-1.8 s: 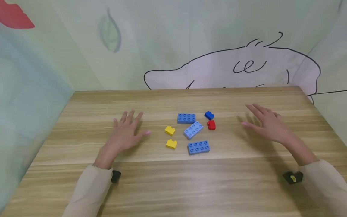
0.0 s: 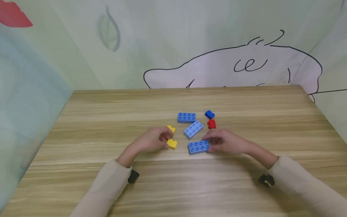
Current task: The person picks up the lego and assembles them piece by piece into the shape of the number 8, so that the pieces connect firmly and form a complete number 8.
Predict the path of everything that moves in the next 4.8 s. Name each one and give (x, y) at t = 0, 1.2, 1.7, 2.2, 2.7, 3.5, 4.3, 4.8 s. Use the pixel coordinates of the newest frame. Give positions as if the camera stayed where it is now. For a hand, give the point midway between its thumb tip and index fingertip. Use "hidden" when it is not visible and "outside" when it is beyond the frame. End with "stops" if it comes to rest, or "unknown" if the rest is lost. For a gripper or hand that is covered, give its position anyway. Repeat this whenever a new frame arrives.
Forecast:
small yellow brick: (172, 143) (177, 148) (178, 148) (178, 148) (178, 148) (178, 143) (187, 143) (189, 142)
left hand: (165, 141) (169, 146) (169, 148) (171, 145) (172, 147) (172, 144) (184, 143) (186, 143)

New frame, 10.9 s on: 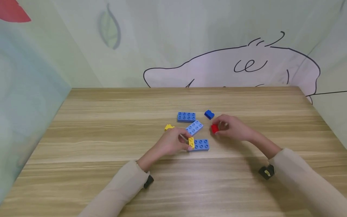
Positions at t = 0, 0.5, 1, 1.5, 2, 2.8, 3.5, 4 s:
small red brick: (215, 128) (209, 139) (208, 141) stops
right hand: (206, 129) (202, 138) (201, 141) stops

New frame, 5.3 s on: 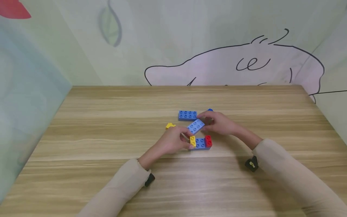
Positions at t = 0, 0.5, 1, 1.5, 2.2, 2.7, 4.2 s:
light blue eight-stud brick: (196, 126) (197, 127) (202, 128) (213, 126) (202, 138) stops
right hand: (192, 124) (193, 126) (201, 128) (211, 126) (202, 138) stops

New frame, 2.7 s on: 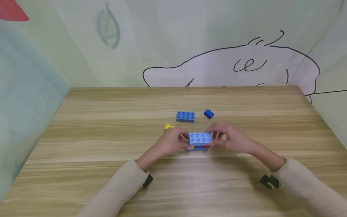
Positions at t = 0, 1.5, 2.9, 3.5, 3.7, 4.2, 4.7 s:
right hand: (200, 139) (200, 139) (201, 137) (205, 119) (205, 116) stops

